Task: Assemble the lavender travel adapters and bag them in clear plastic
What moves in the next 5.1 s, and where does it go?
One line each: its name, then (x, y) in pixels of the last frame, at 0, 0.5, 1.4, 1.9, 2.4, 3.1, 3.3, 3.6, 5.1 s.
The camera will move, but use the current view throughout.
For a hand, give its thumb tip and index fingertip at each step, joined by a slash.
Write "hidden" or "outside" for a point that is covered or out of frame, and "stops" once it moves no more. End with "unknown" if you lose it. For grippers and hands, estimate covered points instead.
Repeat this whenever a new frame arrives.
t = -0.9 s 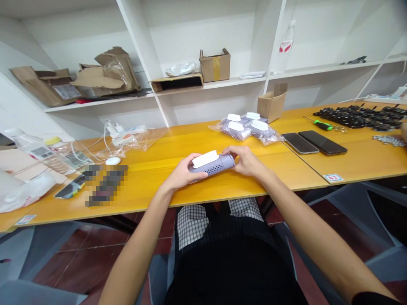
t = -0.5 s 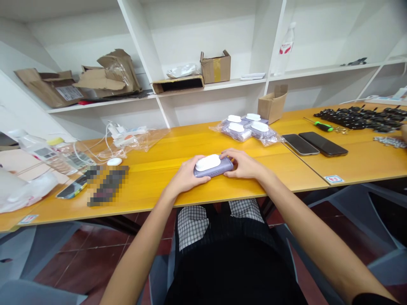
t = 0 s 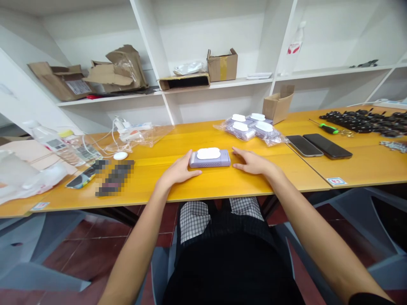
lavender travel adapter with white top: (210, 158) (210, 158) (210, 158) (210, 158) (216, 160) (236, 150) (233, 151) (233, 149) (219, 163)
clear plastic bag: (155, 135) (155, 135) (155, 135) (158, 138) (171, 157) (175, 160) (177, 160) (184, 162) (186, 162)
left hand: (200, 172)/(194, 150) (190, 167)/(190, 157) (187, 158)/(188, 151) (169, 148)/(165, 151) (163, 174)/(163, 169) (200, 161)/(201, 147) (201, 161)/(202, 147) (205, 167)/(207, 147) (210, 161)/(209, 156)
right hand: (233, 165)/(230, 148) (233, 162)/(233, 153) (233, 162)/(234, 153) (233, 166)/(230, 147) (231, 173)/(231, 160) (244, 163)/(240, 142) (243, 162)/(237, 141) (243, 161)/(236, 139) (225, 173)/(219, 154)

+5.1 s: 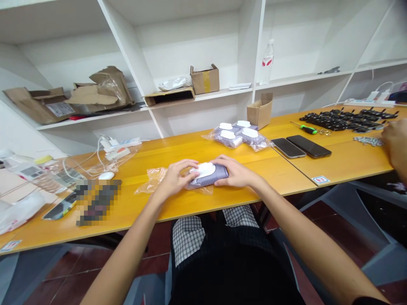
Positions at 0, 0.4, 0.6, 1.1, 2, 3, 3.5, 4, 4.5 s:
lavender travel adapter with white top: (208, 175) (208, 169) (208, 165) (205, 166) (201, 170) (194, 176) (194, 183) (192, 175) (195, 178)
clear plastic bag: (172, 180) (170, 180) (172, 179) (177, 180) (192, 173) (198, 173) (193, 180) (191, 171) (193, 175)
left hand: (199, 174)/(198, 169) (200, 182)/(202, 161) (204, 180)/(204, 157) (207, 178)/(203, 153) (202, 181)/(200, 156) (198, 168)/(193, 165) (192, 160)/(187, 159) (186, 149)/(184, 151) (195, 159)/(193, 155)
right hand: (215, 184)/(208, 165) (213, 179)/(210, 161) (211, 174)/(216, 153) (214, 160)/(216, 160) (215, 162)/(214, 165) unknown

